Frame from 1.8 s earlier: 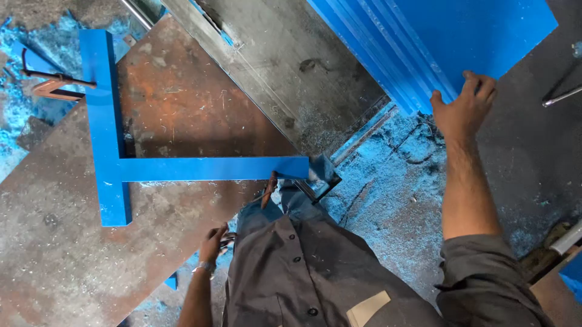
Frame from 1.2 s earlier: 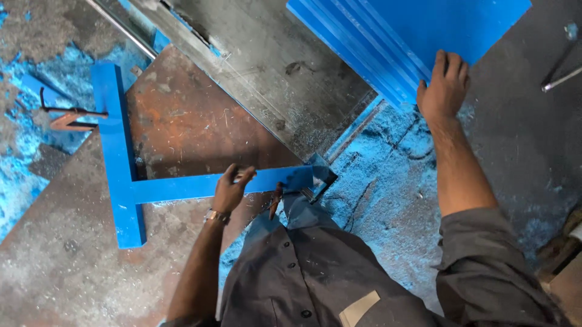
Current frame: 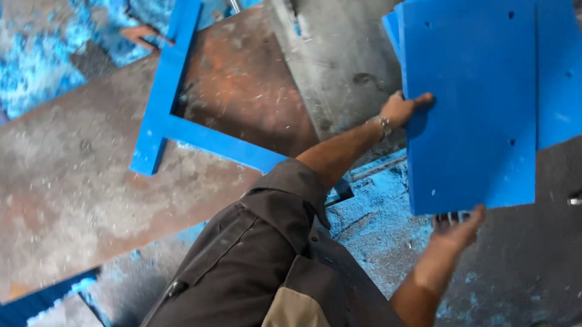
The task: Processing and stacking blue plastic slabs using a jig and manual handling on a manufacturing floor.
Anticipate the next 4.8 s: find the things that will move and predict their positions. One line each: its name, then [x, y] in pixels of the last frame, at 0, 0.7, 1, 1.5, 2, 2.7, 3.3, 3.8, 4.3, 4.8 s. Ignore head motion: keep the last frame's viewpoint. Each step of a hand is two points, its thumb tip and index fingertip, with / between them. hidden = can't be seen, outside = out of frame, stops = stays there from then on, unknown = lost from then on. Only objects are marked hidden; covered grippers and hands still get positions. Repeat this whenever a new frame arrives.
blue plastic slab with four holes: [471, 102] [301, 99] [281, 86] [270, 85] [265, 87] [270, 89] [267, 90] [270, 94] stops
left hand: [429, 96]/[415, 96] [268, 133]/[276, 137] [251, 120]/[256, 125] [232, 129]/[237, 132] [186, 104]/[152, 85] [197, 102]/[153, 79] [193, 107]/[165, 79] [189, 114]/[187, 98] [191, 110]/[188, 98] [191, 108]/[188, 97]
right hand: [476, 204]/[471, 200] [367, 118]/[369, 128] [336, 91]/[338, 100] [322, 98]/[335, 102] [323, 102]/[346, 120] [322, 114]/[335, 134] [274, 156]/[294, 141] [252, 176]/[276, 148] [269, 173]/[289, 134] [270, 172]/[289, 131]

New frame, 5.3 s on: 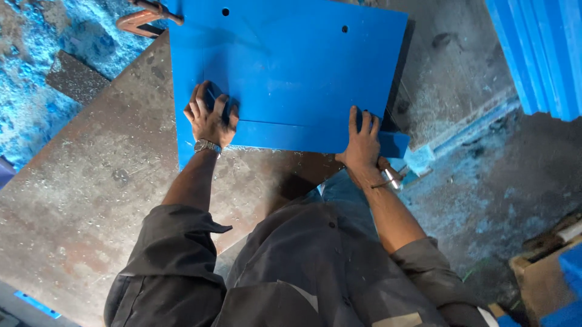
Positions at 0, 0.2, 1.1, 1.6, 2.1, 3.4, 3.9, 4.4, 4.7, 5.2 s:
blue plastic slab with four holes: [298, 65] [298, 65] [367, 229] stops
left hand: [235, 109]/[227, 98] [235, 109]/[226, 96] outside outside outside outside unknown
right hand: [336, 157]/[355, 107] [336, 158]/[355, 106] [358, 321]/[356, 310] outside/[341, 316] outside outside outside outside outside outside

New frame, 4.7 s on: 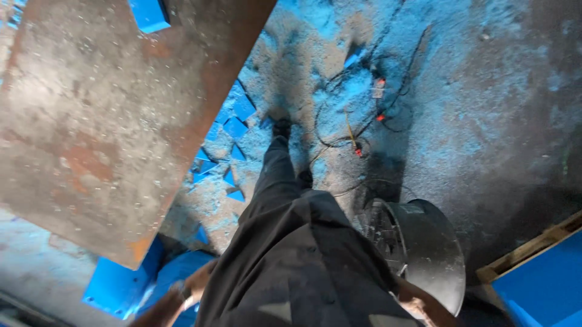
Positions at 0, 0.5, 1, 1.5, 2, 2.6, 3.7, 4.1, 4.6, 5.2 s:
red plug on green-taped cable: [381, 118] [381, 118] [381, 118] [378, 125] [382, 110] [379, 110] [367, 108] [365, 110] [358, 114] [357, 100]
left hand: [225, 279]/[229, 269] [272, 137]/[275, 127] [371, 122]/[363, 123] [363, 128]/[359, 125] [373, 103]/[370, 109] [367, 106]/[362, 112] [371, 109]/[365, 114] [367, 111]/[362, 115] [368, 110]/[364, 114] [346, 119]/[341, 120]
right hand: [376, 288]/[370, 283] [381, 234]/[378, 229] [376, 156]/[375, 160] [369, 129]/[378, 129] [381, 114]/[381, 113] [379, 109]/[383, 109] [374, 101]/[379, 104] [370, 103]/[378, 105] [367, 103]/[373, 106] [336, 141]/[342, 144]

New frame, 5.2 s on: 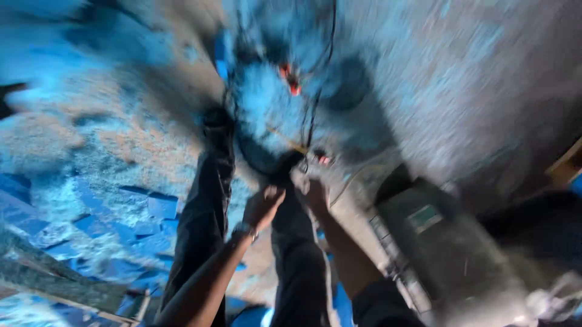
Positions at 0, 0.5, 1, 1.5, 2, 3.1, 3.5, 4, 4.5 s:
rusty steel sliding table with clamped blue T-shaped jig: hidden [8, 312] [8, 312] [8, 312] [8, 312] [8, 312] [8, 312] outside outside
left hand: [282, 191]/[277, 191] outside outside outside outside outside outside outside outside
right hand: [296, 188]/[308, 181] outside/[282, 306] outside outside outside outside outside outside outside

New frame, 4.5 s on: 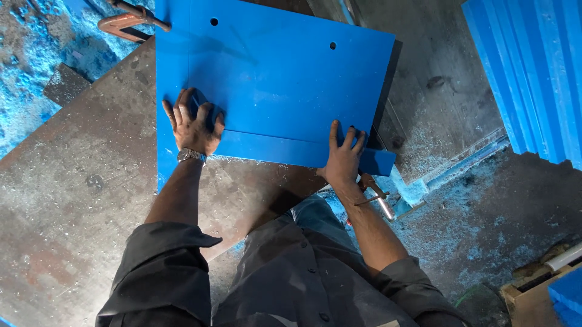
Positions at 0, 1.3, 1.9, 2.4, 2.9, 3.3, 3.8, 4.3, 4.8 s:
rusty steel sliding table with clamped blue T-shaped jig: [141, 186] [142, 188] [140, 183] [140, 180] [140, 183] [139, 185] [145, 199] stops
left hand: [222, 114]/[212, 106] [224, 114]/[213, 106] [223, 115]/[212, 106] [222, 115]/[213, 105] [222, 114]/[213, 104] [218, 115]/[211, 105] [218, 117]/[208, 107] [242, 137]/[213, 106] [217, 100]/[176, 80]
right hand: [317, 172]/[336, 121] [316, 171]/[337, 121] [315, 170]/[337, 121] [315, 168]/[337, 120] [313, 166]/[336, 120] [282, 224]/[281, 198] [332, 37]/[350, 15] [331, 4]/[363, 11] [352, 74]/[354, 49]

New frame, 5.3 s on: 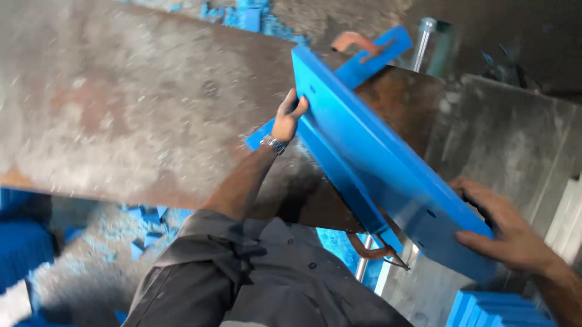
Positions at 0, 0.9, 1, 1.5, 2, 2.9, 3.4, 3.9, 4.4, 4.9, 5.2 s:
blue plastic slab with four holes: [393, 168] outside outside outside outside hidden hidden hidden hidden hidden hidden
red plug on green-taped cable: hidden hidden hidden hidden hidden [274, 318] [274, 318] [274, 318] [271, 310] [257, 309] [257, 305]
left hand: [308, 102]/[311, 96] [28, 209]/[14, 199] [17, 207]/[8, 199] [5, 171]/outside [200, 208]/[204, 202] outside/[260, 324] [261, 317]/[262, 311] [275, 305]/[282, 308] [278, 302]/[282, 306] [267, 307]/[276, 306] [250, 309]/[253, 304]
right hand: [452, 236]/[443, 198] outside outside [191, 195]/[202, 190] [215, 244]/[220, 246] outside outside [265, 308]/[265, 314] [271, 307]/[270, 312] [257, 312]/[260, 316] [244, 297]/[242, 301]

